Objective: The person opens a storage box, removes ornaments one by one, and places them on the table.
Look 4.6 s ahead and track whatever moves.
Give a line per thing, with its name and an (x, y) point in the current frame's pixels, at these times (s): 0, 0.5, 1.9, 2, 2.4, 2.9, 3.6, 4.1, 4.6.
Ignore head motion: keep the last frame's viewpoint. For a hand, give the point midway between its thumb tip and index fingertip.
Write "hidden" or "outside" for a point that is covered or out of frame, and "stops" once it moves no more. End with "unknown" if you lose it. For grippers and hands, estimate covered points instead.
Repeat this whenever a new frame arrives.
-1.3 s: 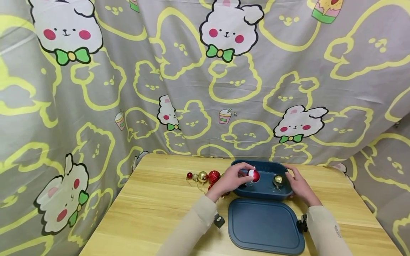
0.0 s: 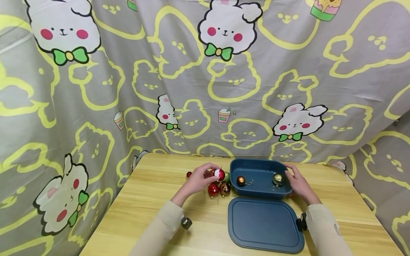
red and white ball ornament: (220, 174) (209, 179) (203, 187) stops
left hand: (220, 175) (210, 179) (203, 187) (202, 188) (203, 188) (202, 188) (200, 187) (201, 177) (224, 173)

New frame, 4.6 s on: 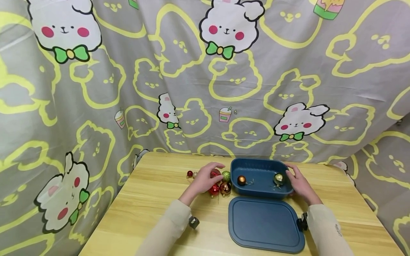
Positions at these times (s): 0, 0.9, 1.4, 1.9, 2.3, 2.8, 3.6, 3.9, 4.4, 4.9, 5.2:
shiny gold ball ornament: (278, 178) (278, 178) (278, 178) (279, 178) (280, 183) (282, 187) (279, 185) (278, 183) (280, 177) (273, 169) (261, 165)
left hand: (225, 173) (267, 174) (275, 176) (281, 180) (281, 185) (284, 188) (281, 186) (280, 184) (281, 178) (273, 169) (260, 166)

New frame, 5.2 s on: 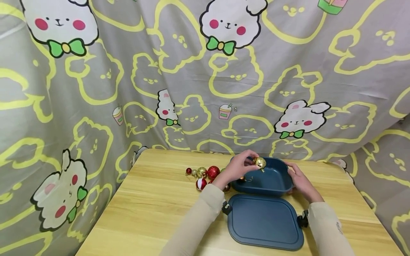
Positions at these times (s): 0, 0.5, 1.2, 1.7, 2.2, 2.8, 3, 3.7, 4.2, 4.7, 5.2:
shiny gold ball ornament: (261, 163) (245, 161) (222, 162) (206, 166) (197, 170) (191, 176) (191, 178) (191, 182) stops
left hand: (261, 164) (245, 161) (221, 163) (205, 167) (196, 171) (190, 177) (189, 179) (190, 182) (190, 181) (188, 181) (192, 172)

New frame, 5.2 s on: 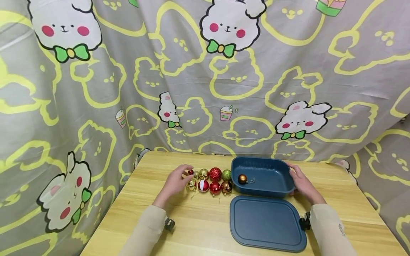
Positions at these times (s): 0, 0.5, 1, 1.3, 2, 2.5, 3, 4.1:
left hand: (193, 173) (217, 171) (236, 172) (243, 174) (247, 178) (247, 180) (249, 179) (252, 176)

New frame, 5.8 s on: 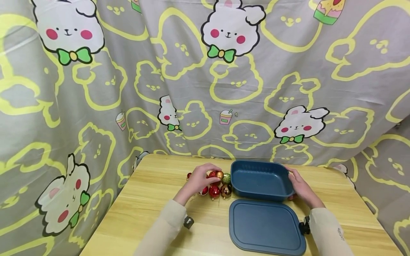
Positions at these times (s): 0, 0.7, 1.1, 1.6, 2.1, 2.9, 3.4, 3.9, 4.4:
small orange ball ornament: (219, 175) (207, 176) (197, 177) (189, 177) (181, 179) (180, 184) (180, 185) (184, 184) (184, 184)
left hand: (222, 176) (210, 178) (199, 178) (190, 180) (182, 181) (180, 185) stops

